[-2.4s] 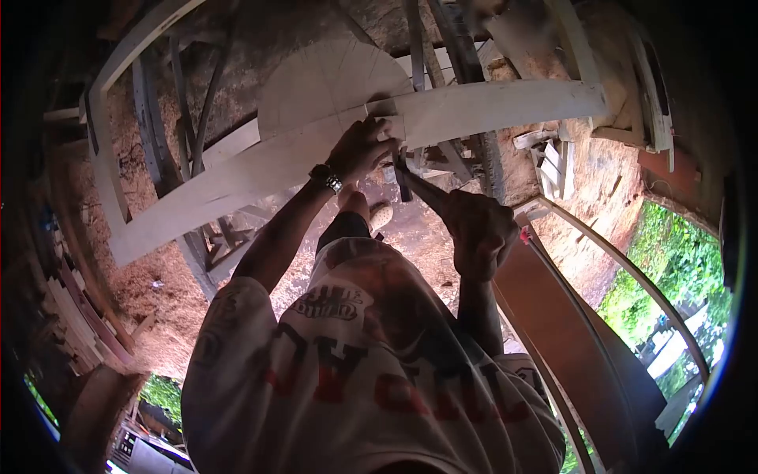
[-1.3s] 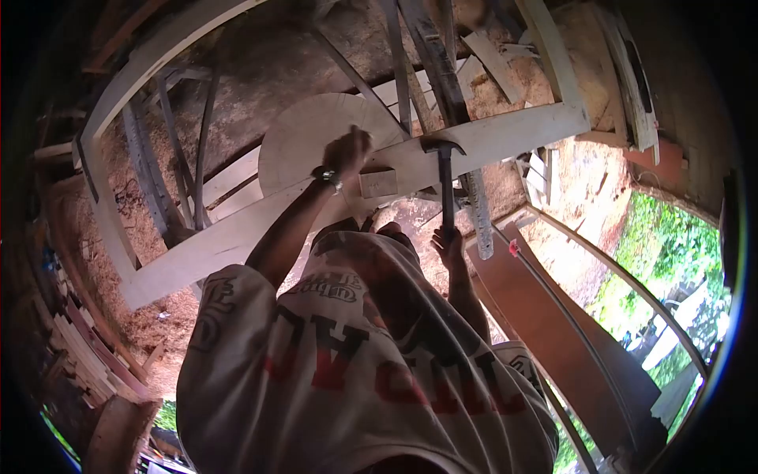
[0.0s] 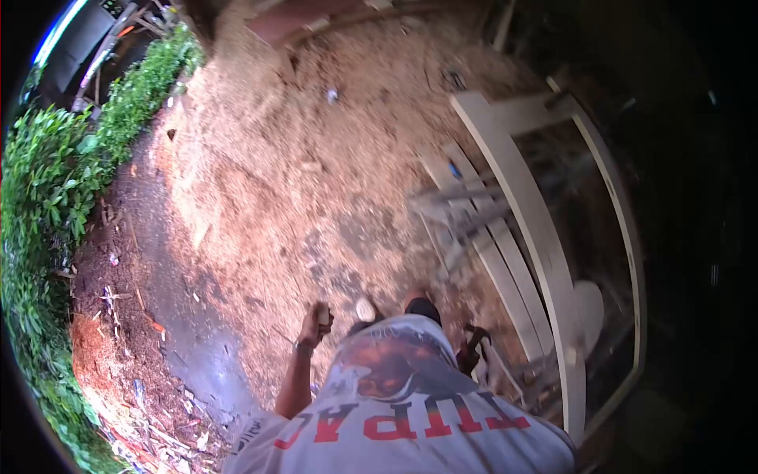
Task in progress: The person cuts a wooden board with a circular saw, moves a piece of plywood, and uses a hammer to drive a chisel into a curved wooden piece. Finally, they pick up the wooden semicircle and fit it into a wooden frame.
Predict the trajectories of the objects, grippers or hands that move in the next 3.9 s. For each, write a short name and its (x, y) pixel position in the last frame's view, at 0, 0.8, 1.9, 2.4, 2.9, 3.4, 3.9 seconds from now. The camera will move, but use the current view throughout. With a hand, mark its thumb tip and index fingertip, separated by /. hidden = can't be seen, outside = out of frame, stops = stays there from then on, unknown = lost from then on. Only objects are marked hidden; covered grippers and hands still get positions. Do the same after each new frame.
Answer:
claw hammer: (473, 346) (369, 75) outside outside outside hidden hidden
small wooden block: (323, 315) (253, 188) outside outside outside outside hidden
left hand: (315, 300)/(329, 309) (245, 181)/(255, 180) outside (320, 3)/outside (317, 17)/(321, 9) (376, 63)/(375, 66) (457, 212)/(455, 217)
right hand: (469, 330)/(469, 340) (352, 60)/(359, 68) outside outside/(390, 1) (383, 80)/(383, 90) (386, 152)/(383, 155) (330, 309)/(328, 306)

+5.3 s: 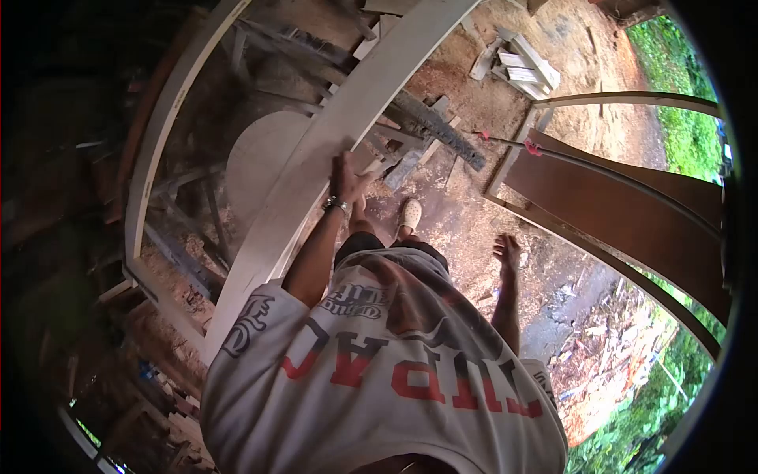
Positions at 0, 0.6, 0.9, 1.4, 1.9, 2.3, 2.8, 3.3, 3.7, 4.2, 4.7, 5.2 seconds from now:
small wooden block: (361, 158) (403, 173) hidden hidden hidden hidden hidden hidden hidden hidden hidden hidden
wooden semicircle: (263, 160) (263, 160) (263, 160) (275, 166) (271, 161) (270, 157) (270, 158) (266, 159) (266, 167) (242, 163) stops
left hand: (370, 175)/(349, 151) (400, 187)/(396, 183) (310, 150)/(312, 147) (232, 170)/(237, 176) (237, 168)/(236, 174) (234, 165)/(235, 179) (237, 171)/(238, 180) (228, 177)/(232, 180) (242, 230)/(244, 231) (223, 245)/(228, 243) stops
right hand: (505, 234)/(498, 237) (441, 270)/(437, 274) (451, 254)/(449, 258) (377, 117)/(376, 116) (294, 111)/(305, 110) (292, 110)/(305, 114) (294, 112)/(306, 115) (297, 111)/(306, 114) (263, 118)/(264, 116) (235, 224)/(241, 219) stops

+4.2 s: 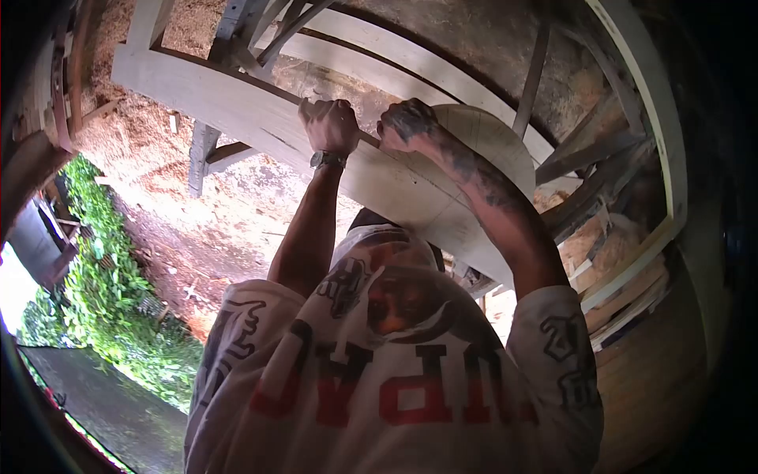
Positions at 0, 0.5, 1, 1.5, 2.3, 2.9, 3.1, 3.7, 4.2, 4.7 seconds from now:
wooden semicircle: (486, 148) (482, 151) (481, 151) (481, 152) (479, 150) (474, 154) (463, 157) (478, 165) (472, 180) (474, 174)
left hand: (344, 104)/(348, 109) (341, 102)/(342, 112) (344, 106)/(344, 114) (344, 109)/(345, 116) (344, 107)/(345, 116) (345, 104)/(346, 110) (348, 111)/(344, 108) (371, 92)/(365, 87) (504, 250)/(507, 223) (505, 248)/(506, 225)
right hand: (388, 131)/(395, 134) (386, 129)/(396, 129) (385, 126)/(397, 126) (385, 129)/(399, 126) (385, 129)/(402, 127) (381, 96)/(386, 95) (460, 105)/(468, 113) (525, 227)/(522, 225) (545, 240)/(537, 240) (543, 239)/(538, 242)

